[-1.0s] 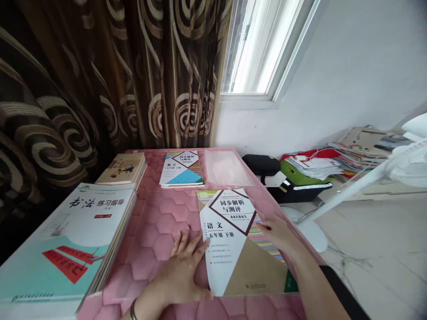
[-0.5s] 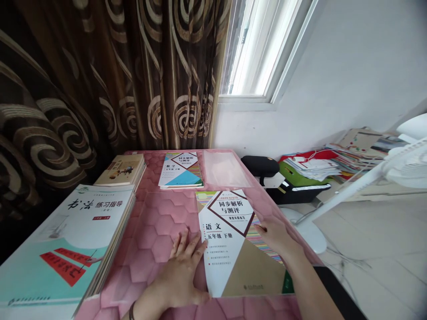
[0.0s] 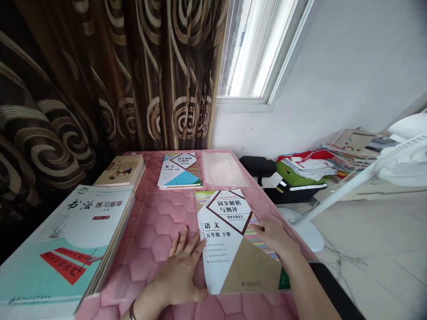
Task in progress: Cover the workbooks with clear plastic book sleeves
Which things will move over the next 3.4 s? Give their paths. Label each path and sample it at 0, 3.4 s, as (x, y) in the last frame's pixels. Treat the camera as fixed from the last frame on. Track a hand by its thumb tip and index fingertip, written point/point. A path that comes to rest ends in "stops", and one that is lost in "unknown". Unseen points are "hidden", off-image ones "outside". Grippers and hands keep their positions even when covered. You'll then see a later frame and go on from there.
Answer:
white and tan Chinese workbook: (236, 240) (202, 261)
clear plastic book sleeve: (182, 230) (195, 210)
left hand: (203, 301)/(204, 240) (191, 197)/(191, 188)
right hand: (254, 224)/(259, 233) (181, 305)/(167, 289)

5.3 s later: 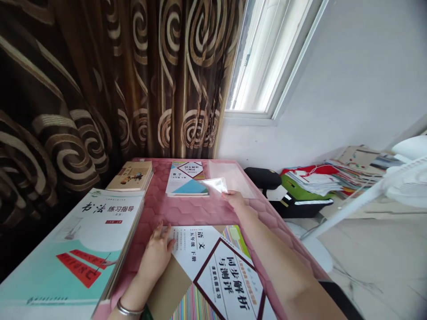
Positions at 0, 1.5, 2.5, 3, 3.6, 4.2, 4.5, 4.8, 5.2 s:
white and tan Chinese workbook: (206, 271) (204, 276) (204, 273) (201, 274) (200, 278) (205, 274) stops
left hand: (170, 238)/(170, 226) (168, 240)/(165, 229) (168, 239)/(164, 229) (167, 238)/(165, 230) (171, 234)/(165, 242) (161, 225)/(159, 223) (156, 218)/(156, 215) (167, 202)/(164, 202) (169, 192)/(168, 194)
right hand: (222, 189)/(223, 188) (233, 229)/(231, 230) outside/(183, 300) outside (204, 237)/(203, 242) (178, 258)/(174, 236) (179, 255)/(175, 235) (180, 256)/(174, 236) (182, 253)/(175, 232)

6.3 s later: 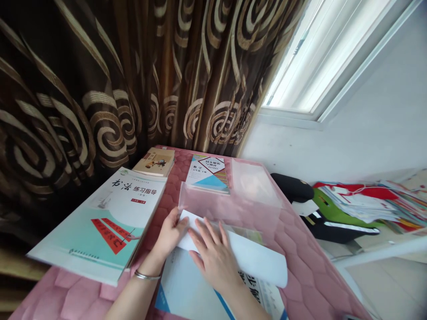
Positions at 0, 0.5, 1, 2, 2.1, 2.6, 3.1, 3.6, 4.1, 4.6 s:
clear plastic book sleeve: (228, 212) (226, 210) (232, 209) (222, 201) stops
left hand: (190, 217)/(188, 208) (191, 216)/(188, 217) (192, 218)/(190, 213) (189, 211)/(186, 211) (189, 211)/(186, 211) (188, 212)/(184, 213) (187, 212)/(184, 215) (187, 213)/(184, 214) (188, 212)/(186, 209) (188, 212)/(186, 209)
right hand: (194, 248)/(188, 230) (194, 247)/(190, 229) (194, 250)/(188, 235) (271, 223)/(276, 221) (270, 224)/(269, 224) (268, 229)/(267, 224) (268, 228)/(274, 214) (270, 228)/(269, 223) (272, 228)/(271, 227) (273, 231)/(270, 229)

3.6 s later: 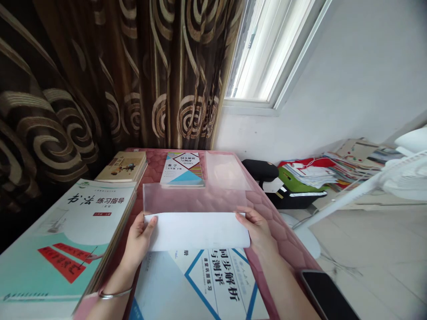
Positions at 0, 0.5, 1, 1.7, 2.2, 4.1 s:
right hand: (235, 214)/(236, 209) (237, 214)/(238, 213) (239, 216)/(238, 215) (239, 214)/(238, 216) (240, 213)/(243, 223) (237, 214)/(239, 223)

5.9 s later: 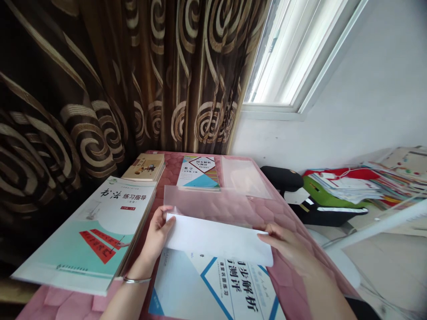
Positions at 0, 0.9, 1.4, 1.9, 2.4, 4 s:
left hand: (175, 216)/(172, 209) (177, 217)/(170, 199) (177, 218)/(168, 199) (175, 216)/(168, 200) (174, 213)/(170, 208) (170, 213)/(169, 208)
right hand: (257, 232)/(269, 239) (256, 232)/(270, 241) (257, 235)/(269, 242) (256, 228)/(260, 224) (260, 220)/(265, 203) (257, 219)/(255, 222)

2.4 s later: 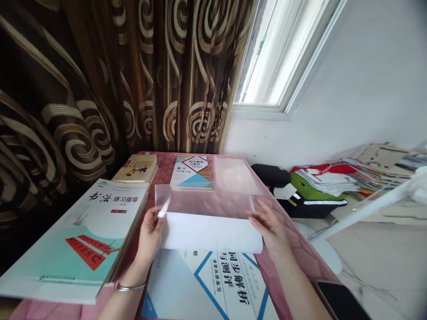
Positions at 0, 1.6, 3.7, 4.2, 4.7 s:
right hand: (250, 217)/(254, 200) (247, 216)/(245, 219) unknown

